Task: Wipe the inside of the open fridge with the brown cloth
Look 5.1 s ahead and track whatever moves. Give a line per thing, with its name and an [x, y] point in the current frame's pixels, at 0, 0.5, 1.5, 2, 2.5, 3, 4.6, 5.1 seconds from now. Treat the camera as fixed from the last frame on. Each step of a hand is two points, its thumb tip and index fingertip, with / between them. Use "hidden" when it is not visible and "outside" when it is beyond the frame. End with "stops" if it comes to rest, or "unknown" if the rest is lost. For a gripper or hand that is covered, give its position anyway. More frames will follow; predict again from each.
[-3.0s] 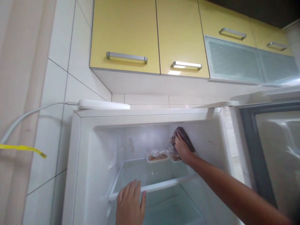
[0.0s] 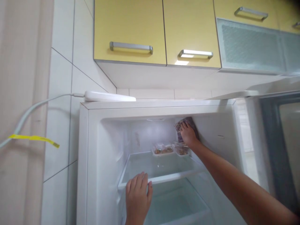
brown cloth: [187, 128] [181, 131] [187, 136] [191, 121] [169, 123] [152, 125] [175, 123] [136, 125]
right hand: [182, 133]/[179, 129] [175, 138]/[173, 134] [194, 134]/[190, 130] [193, 107]/[181, 103] unknown

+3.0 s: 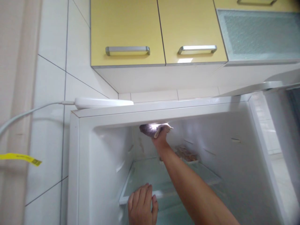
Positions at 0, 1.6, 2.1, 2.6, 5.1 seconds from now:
brown cloth: [155, 129] [180, 126] [138, 130] [136, 134] [147, 130]
left hand: [150, 196]/[153, 187] [150, 197]/[153, 189] [151, 196]/[152, 190] [149, 193]/[152, 184] [137, 126]/[145, 118]
right hand: [165, 116]/[159, 116] [180, 113]/[175, 113] [142, 116]/[137, 115] [146, 122]/[140, 119] [205, 194]/[200, 183]

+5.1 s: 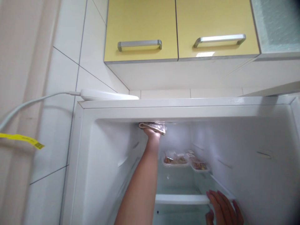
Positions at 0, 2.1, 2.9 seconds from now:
brown cloth: [153, 128] [152, 134] [149, 140]
left hand: [143, 123]/[152, 116] [156, 136]/[159, 130] [150, 146]/[154, 136]

